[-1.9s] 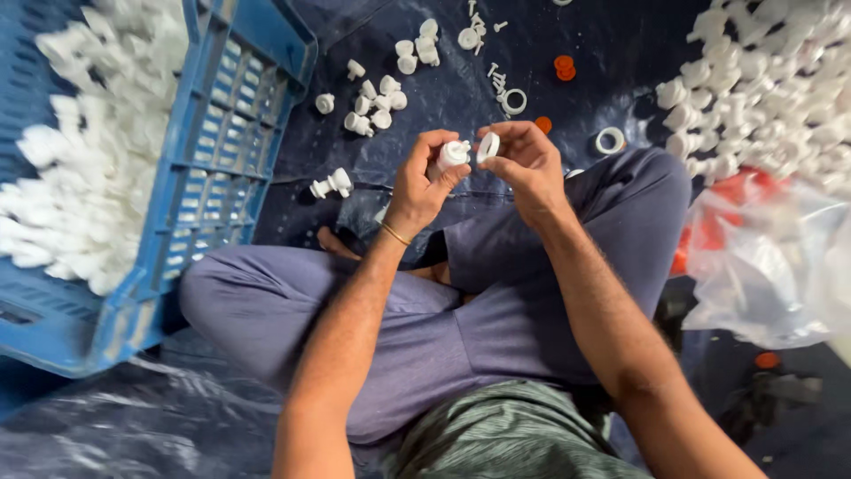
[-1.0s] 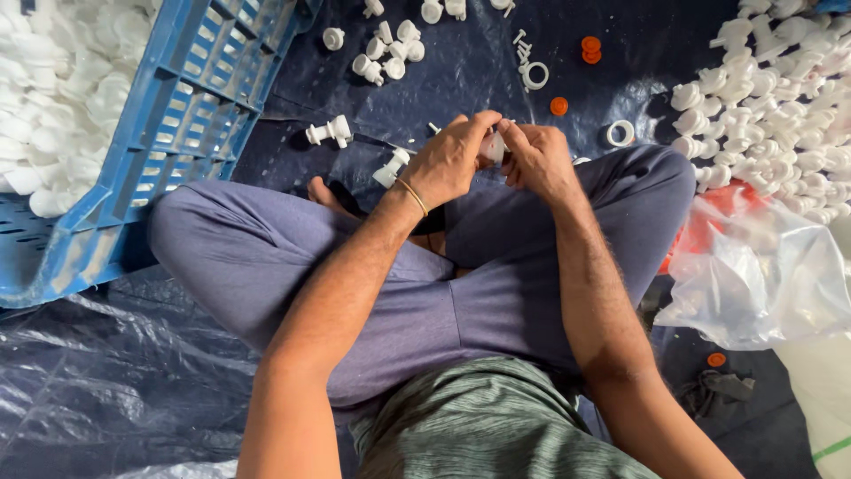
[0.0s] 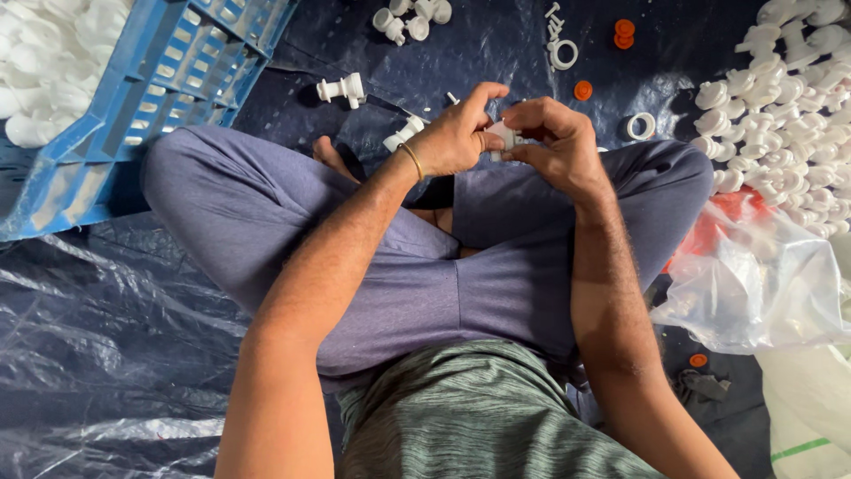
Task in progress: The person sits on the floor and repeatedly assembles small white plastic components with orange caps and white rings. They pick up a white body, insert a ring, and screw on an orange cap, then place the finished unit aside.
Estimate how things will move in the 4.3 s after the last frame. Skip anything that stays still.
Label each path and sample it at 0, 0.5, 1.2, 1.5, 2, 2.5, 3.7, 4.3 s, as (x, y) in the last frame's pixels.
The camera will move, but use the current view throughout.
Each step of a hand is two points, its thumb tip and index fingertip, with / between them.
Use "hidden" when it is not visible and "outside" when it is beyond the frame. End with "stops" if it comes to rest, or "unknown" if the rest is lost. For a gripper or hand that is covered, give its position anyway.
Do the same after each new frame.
white plastic tap body: (497, 138) (510, 135) (465, 123) (446, 118) (454, 123) (458, 122) (478, 130) (476, 123)
white plastic ring: (508, 138) (521, 136) (470, 129) (448, 127) (457, 132) (462, 129) (484, 135) hidden
left hand: (501, 141)/(504, 88) (520, 160)/(525, 88) (466, 93)/(475, 65) (445, 79)/(451, 67) (456, 82)/(462, 71) (459, 81)/(467, 72) (483, 83)/(491, 68) (473, 66)/(475, 49)
right hand: (504, 152)/(510, 125) (529, 97)/(521, 126) (467, 113)/(463, 123) (536, 85)/(533, 93) (782, 236)/(731, 225) (831, 224)/(767, 205) (811, 116)/(828, 108) (474, 121)/(481, 105)

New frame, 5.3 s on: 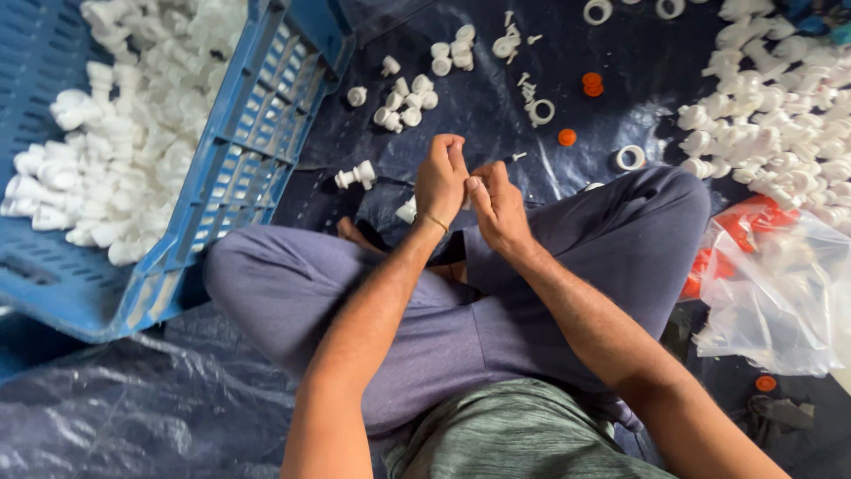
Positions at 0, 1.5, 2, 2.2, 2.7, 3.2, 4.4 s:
white plastic tap body: (355, 176) (412, 115) (426, 107) (440, 113) (486, 154) (482, 165) (484, 170)
orange cap: (592, 80) (592, 80) (576, 100) (570, 108) (503, 151) (488, 160) (489, 169)
left hand: (465, 140)/(462, 133) (421, 133)/(406, 105) (441, 120)/(424, 95) (453, 122)/(437, 101) (493, 160)/(484, 139) (496, 167)/(487, 148) (492, 179)/(492, 156)
right hand: (481, 175)/(481, 182) (510, 147)/(507, 146) (584, 81)/(587, 57) (580, 86)/(581, 82) (514, 153)/(515, 142) (492, 164)/(497, 155) (499, 176)/(500, 162)

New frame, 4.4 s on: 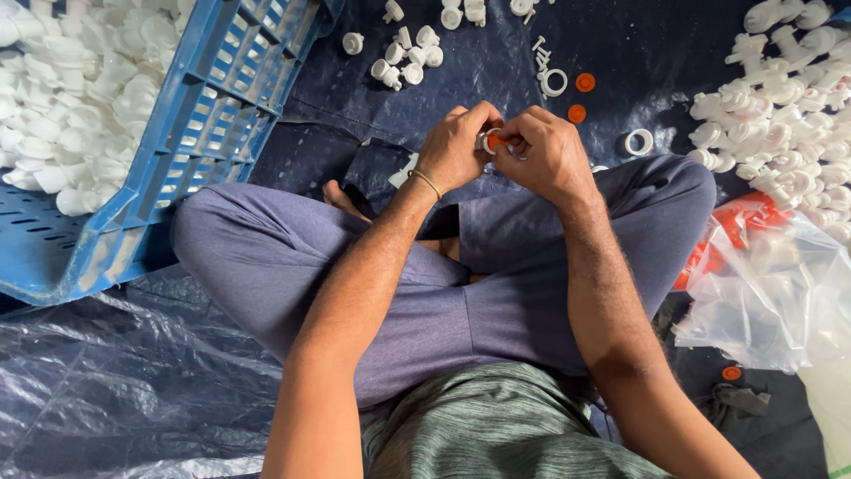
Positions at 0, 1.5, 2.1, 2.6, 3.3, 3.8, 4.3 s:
white plastic tap body: (487, 141) (459, 86) (378, 61) (410, 69) (476, 118) (479, 117) (480, 112)
orange cap: (493, 141) (455, 82) (372, 58) (417, 88) (469, 121) hidden hidden
white plastic valve insert: hidden hidden hidden (482, 17) (499, 110) (490, 115) (490, 113)
left hand: (492, 151)/(495, 126) (471, 99)/(470, 69) (370, 46)/(382, 37) (396, 31)/(405, 36) (497, 112)/(494, 112) (498, 131)/(490, 99) (492, 125)/(488, 98)
right hand: (502, 149)/(505, 134) (548, 101)/(538, 96) (455, 158)/(448, 130) (472, 34)/(478, 0) (511, 115)/(512, 114) (502, 115)/(505, 109) (523, 98)/(530, 86)

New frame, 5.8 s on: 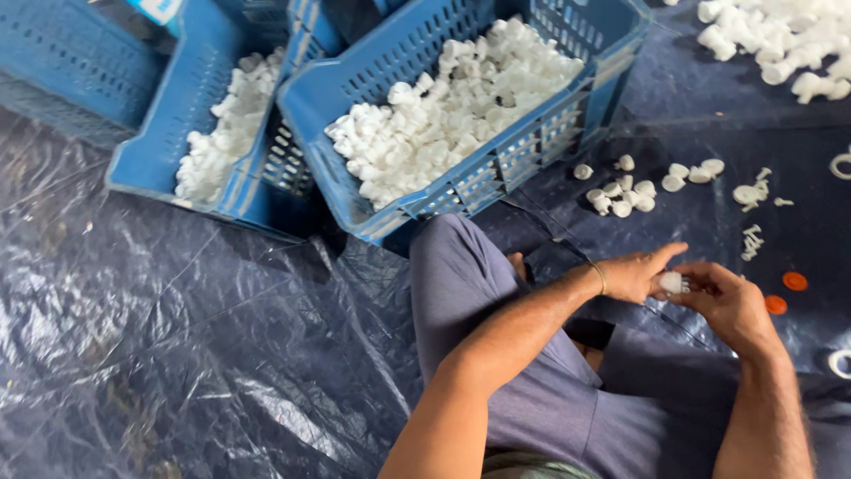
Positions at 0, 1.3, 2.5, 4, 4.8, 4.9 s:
white plastic tap body: (672, 282) (647, 299) (664, 292) outside hidden hidden
white plastic tap body: (582, 273) (582, 273) (582, 273) (582, 273) (628, 217) (636, 214)
white plastic ring: (682, 283) (659, 303) hidden hidden hidden hidden
left hand: (685, 296)/(707, 234) (646, 314)/(670, 260) (644, 287)/(690, 246) (605, 246)/(590, 217) (629, 232)/(623, 213) (634, 231)/(631, 212)
right hand: (679, 293)/(678, 271) (648, 312)/(659, 294) (682, 265)/(662, 277) outside/(842, 293) (707, 249)/(719, 241) (726, 228)/(749, 209)

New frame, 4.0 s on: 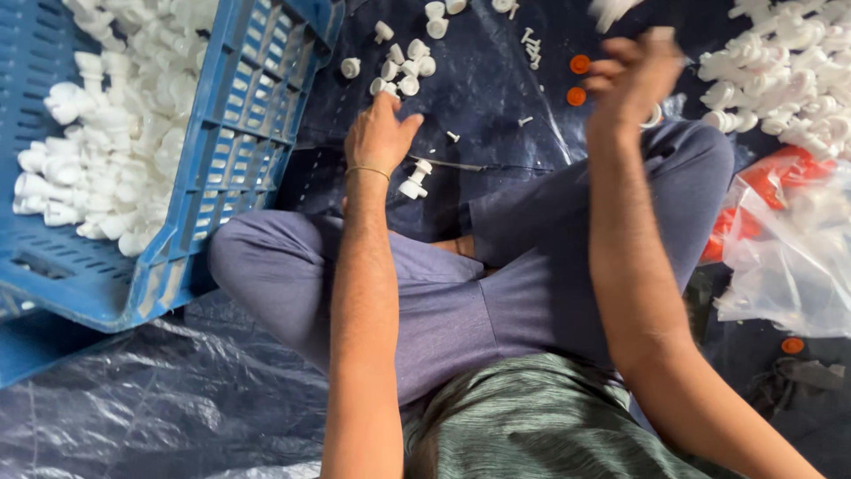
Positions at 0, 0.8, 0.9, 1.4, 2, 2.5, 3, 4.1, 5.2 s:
white plastic tap body: (415, 180) (419, 100) (426, 93) (440, 93) (448, 97) (467, 104) (491, 126) (481, 118) (475, 116)
orange cap: (580, 64) (580, 64) hidden hidden hidden hidden (486, 128) (481, 116) (469, 107)
white plastic valve insert: hidden hidden hidden hidden hidden hidden hidden (534, 92) (519, 99)
white plastic disc: (503, 1) (503, 1) (503, 1) (551, 36) (602, 31) stops
left hand: (425, 127)/(396, 105) (433, 102)/(416, 86) (436, 98)/(422, 80) (453, 97)/(436, 77) (462, 99)/(448, 83) (479, 106)/(470, 84) (497, 132)/(496, 93) (482, 123)/(487, 105) (485, 109)/(486, 98)
right hand: (641, 38)/(618, 48) (505, 74)/(511, 60) (509, 42)/(516, 12) (553, 38)/(551, 21) (486, 6)/(481, 1) (575, 60)/(589, 48) (500, 129)/(505, 123) (529, 85)/(529, 83) (517, 100)/(526, 83)

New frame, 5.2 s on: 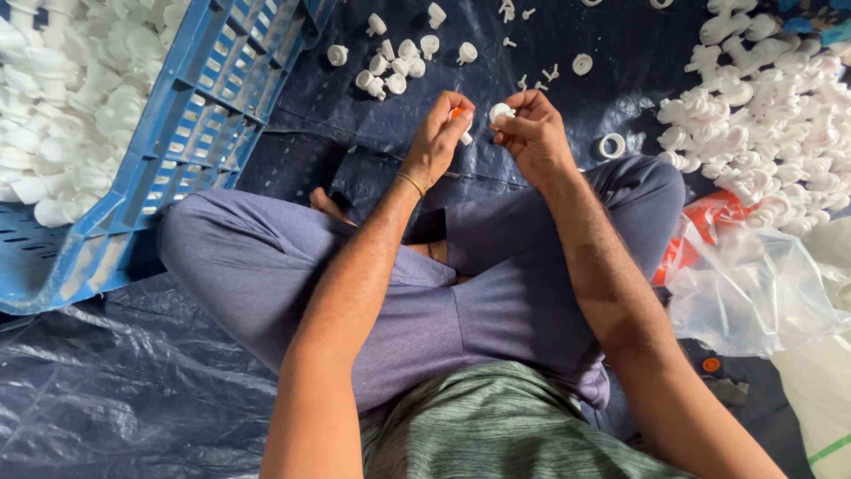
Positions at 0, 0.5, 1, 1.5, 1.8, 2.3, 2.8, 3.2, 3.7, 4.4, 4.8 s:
white plastic tap body: (460, 124) (463, 117) (461, 118) (458, 120) (458, 125) (427, 112) (462, 124) (462, 124) (463, 118) (463, 111) (467, 109)
orange cap: (457, 113) (464, 110) (469, 116) (472, 118) (470, 125) (429, 108) hidden hidden hidden hidden hidden
white plastic valve insert: (501, 114) (493, 116) (494, 119) (489, 121) (486, 122) (482, 124) (475, 122) (470, 122) (471, 115) (475, 107) (478, 105)
left hand: (469, 119)/(470, 109) (471, 120)/(464, 98) (478, 129)/(465, 102) (477, 129)/(471, 104) (479, 135)/(476, 107) (432, 104)/(440, 98) (473, 135)/(471, 105) (477, 134)/(475, 106) (473, 130)/(472, 97) (474, 119)/(465, 96) (481, 121)/(469, 91)
right hand: (500, 115)/(510, 100) (494, 112)/(501, 106) (485, 118)/(490, 109) (477, 123)/(476, 110) (475, 128)/(475, 117) (490, 129)/(488, 114) (487, 120)/(488, 114) (480, 120)/(481, 116) (484, 116)/(484, 112) (574, 18)/(591, 2) (564, 30)/outside

